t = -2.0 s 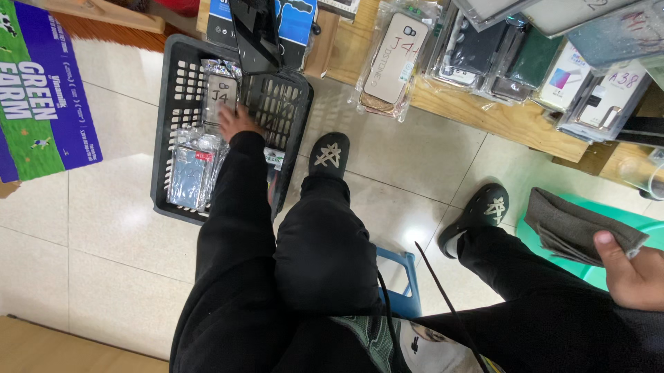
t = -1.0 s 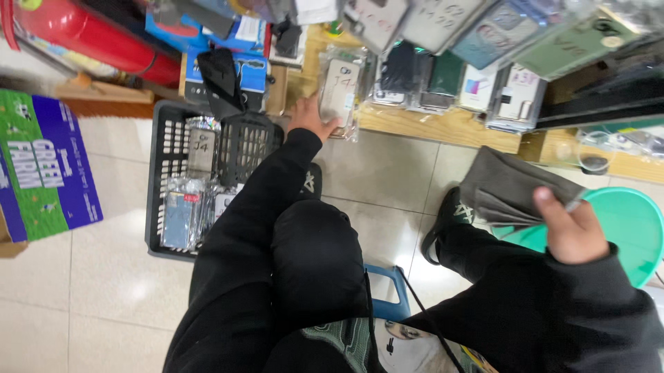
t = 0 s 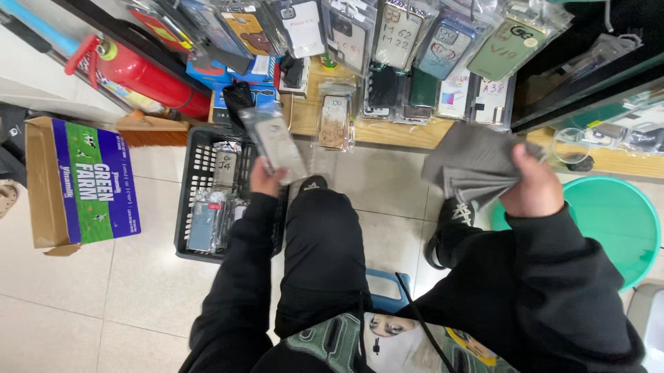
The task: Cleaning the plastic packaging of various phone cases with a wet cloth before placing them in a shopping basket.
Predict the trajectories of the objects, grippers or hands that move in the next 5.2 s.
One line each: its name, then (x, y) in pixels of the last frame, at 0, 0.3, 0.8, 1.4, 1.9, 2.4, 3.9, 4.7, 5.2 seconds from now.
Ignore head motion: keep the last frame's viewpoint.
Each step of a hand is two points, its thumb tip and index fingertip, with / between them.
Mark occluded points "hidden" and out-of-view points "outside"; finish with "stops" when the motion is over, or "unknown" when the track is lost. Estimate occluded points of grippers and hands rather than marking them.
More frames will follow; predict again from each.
grey cleaning cloth: (474, 164) (484, 96) (464, 76) (387, 115) (406, 136) (454, 88) (461, 128) (469, 108) (433, 147)
beige phone case in plastic bag marked J4+: (275, 143) (313, 77) (412, 119) (374, 71) (366, 74) (421, 133) (364, 84) (379, 128) (359, 115)
left hand: (285, 169)/(276, 157) (322, 130)/(299, 64) (421, 158)/(422, 101) (349, 93)/(376, 80) (363, 83)/(364, 59) (418, 126)/(447, 99) (408, 127)/(394, 90) (427, 141)/(406, 110) (410, 131)/(388, 103)
right hand: (516, 147)/(486, 135) (533, 78)/(513, 52) (424, 128)/(454, 67) (356, 171)/(355, 118) (423, 111)/(423, 124) (422, 148)/(429, 79) (525, 98)/(470, 85) (476, 101)/(474, 81) (443, 106)/(434, 101)

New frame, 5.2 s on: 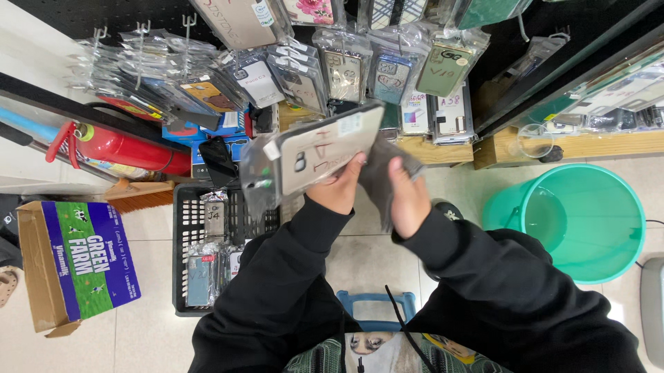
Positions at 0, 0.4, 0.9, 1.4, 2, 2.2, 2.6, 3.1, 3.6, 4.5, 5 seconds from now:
grey cleaning cloth: (386, 174) (395, 158) (387, 171) (392, 167) (403, 163) (396, 160) (399, 163) (428, 137) (390, 140) (345, 193) (384, 146)
beige phone case in plastic bag marked J4+: (322, 151) (340, 156) (308, 144) (329, 154) (337, 119) (329, 118) (351, 141) (361, 143) (376, 176) (332, 137) (376, 186)
left hand: (368, 159)/(342, 138) (377, 162)/(353, 141) (361, 152)/(325, 124) (377, 167)/(348, 139) (363, 165)/(349, 132) (345, 148)/(331, 117) (356, 173)/(352, 132) (356, 170)/(359, 125) (359, 174)/(387, 161) (299, 136)/(331, 110) (365, 161)/(392, 136)
right hand: (382, 138)/(380, 131) (395, 141)/(396, 156) (410, 137)/(380, 134) (418, 148)/(382, 135) (383, 143)/(378, 119) (399, 143)/(398, 125) (399, 182)/(389, 132) (440, 154)/(410, 86) (369, 185)/(373, 121) (336, 242)/(320, 197) (373, 178)/(372, 122)

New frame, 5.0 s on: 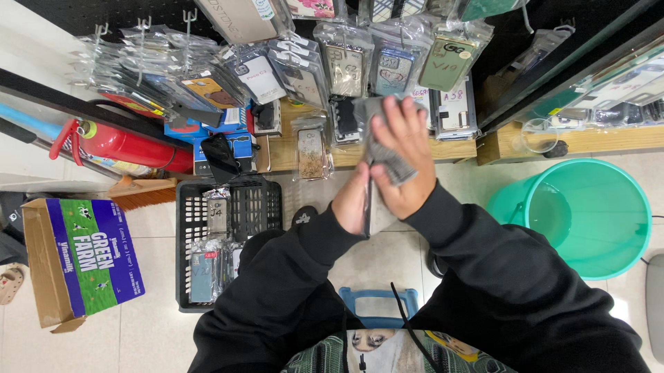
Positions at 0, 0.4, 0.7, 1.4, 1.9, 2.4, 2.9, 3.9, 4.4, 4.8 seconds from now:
grey cleaning cloth: (386, 140) (426, 125) (346, 186) (421, 120) (355, 204) (405, 156) (370, 193) (370, 200) (414, 159) (398, 173)
beige phone case in plastic bag marked J4+: (378, 181) (362, 154) (332, 128) (380, 162) (320, 125) (366, 150) (330, 123) (338, 125) (374, 158) (337, 137)
left hand: (366, 155)/(394, 130) (336, 136)/(367, 113) (303, 129)/(336, 102) (389, 177)/(383, 114) (300, 120)/(300, 100) (373, 163)/(362, 121) (329, 128)/(313, 95) (339, 135)/(321, 97) (397, 176)/(377, 129) (350, 143)/(320, 104)
right hand: (375, 172)/(374, 116) (448, 121)/(418, 76) (333, 226)/(323, 181) (435, 95)/(441, 90) (360, 215)/(332, 181) (412, 169)/(385, 130) (384, 211)/(351, 165) (370, 209)/(355, 166) (431, 166)/(403, 122) (424, 194)/(416, 169)

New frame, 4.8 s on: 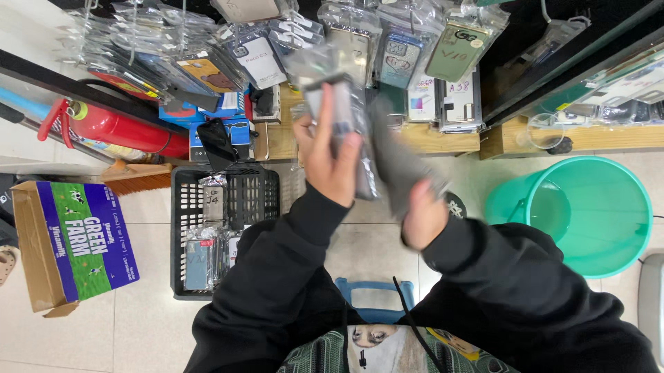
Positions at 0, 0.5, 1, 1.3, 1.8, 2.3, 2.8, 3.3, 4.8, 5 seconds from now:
grey cleaning cloth: (400, 168) (379, 197) (444, 121) (376, 197) (383, 191) (375, 151) (427, 123) (359, 150) (420, 134) (379, 185)
beige phone case in plastic bag marked J4+: (340, 130) (345, 132) (386, 162) (333, 118) (351, 141) (353, 145) (366, 142) (362, 117) (360, 119) (349, 117)
left hand: (354, 136)/(324, 93) (357, 148)/(342, 109) (390, 168)/(383, 124) (326, 124)/(311, 91) (354, 153)/(340, 114) (345, 156)/(370, 131) (351, 140)/(362, 113) (318, 140)/(357, 120) (368, 144)/(356, 122) (356, 133)/(346, 112)
right hand: (427, 190)/(419, 165) (379, 218)/(359, 163) (466, 140)/(450, 111) (387, 199)/(368, 162) (369, 209)/(359, 156) (367, 197)/(357, 144) (437, 134)/(445, 99) (343, 202)/(337, 147) (424, 110)/(404, 110) (384, 141)/(385, 139)

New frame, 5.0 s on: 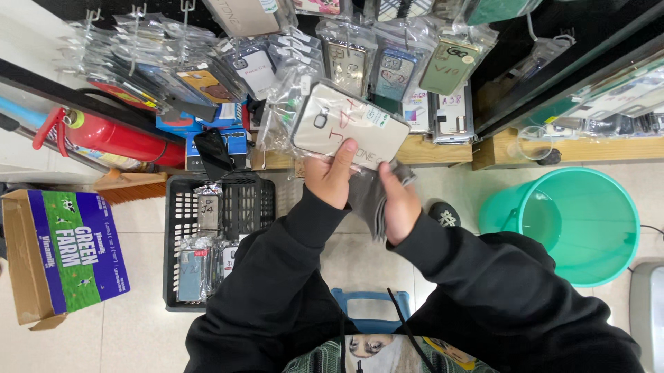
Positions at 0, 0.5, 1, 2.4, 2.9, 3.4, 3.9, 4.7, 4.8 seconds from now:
grey cleaning cloth: (376, 192) (409, 137) (414, 137) (356, 188) (377, 152) (392, 144) (379, 155) (382, 149) (396, 147)
beige phone case in plastic bag marked J4+: (345, 125) (335, 124) (377, 145) (304, 129) (369, 183) (365, 174) (355, 180) (366, 192) (371, 192)
left hand: (353, 141)/(342, 121) (342, 138)/(330, 117) (381, 166)/(377, 157) (262, 109)/(275, 90) (383, 175)/(390, 150) (382, 177)/(388, 148) (372, 183)/(375, 143) (378, 179)/(373, 130) (375, 184)/(372, 134)
right hand: (380, 149)/(381, 147) (426, 122)/(419, 126) (414, 128)/(415, 109) (363, 199)/(359, 182) (376, 207)/(355, 145) (379, 179)/(377, 132) (371, 200)/(362, 152) (374, 177)/(377, 131) (388, 156)/(392, 118)

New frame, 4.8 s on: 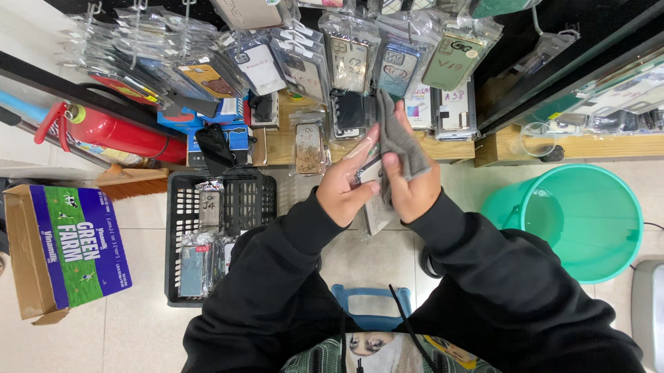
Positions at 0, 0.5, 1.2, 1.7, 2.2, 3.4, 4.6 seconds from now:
grey cleaning cloth: (399, 143) (426, 126) (375, 167) (379, 156) (407, 146) (385, 175) (422, 130)
beige phone case in plastic bag marked J4+: (373, 189) (374, 182) (367, 203) (371, 202) (365, 187) (368, 186) (374, 189)
left hand: (378, 181)/(375, 130) (378, 171)/(369, 121) (383, 186)/(383, 148) (379, 178)/(379, 137) (361, 171)/(356, 128) (362, 172)/(360, 121) (376, 176)/(369, 125)
right hand: (391, 151)/(395, 114) (416, 141)/(412, 108) (365, 218)/(346, 168) (380, 201)/(361, 154) (421, 149)/(394, 121) (386, 195)/(364, 156) (431, 127)/(423, 106)

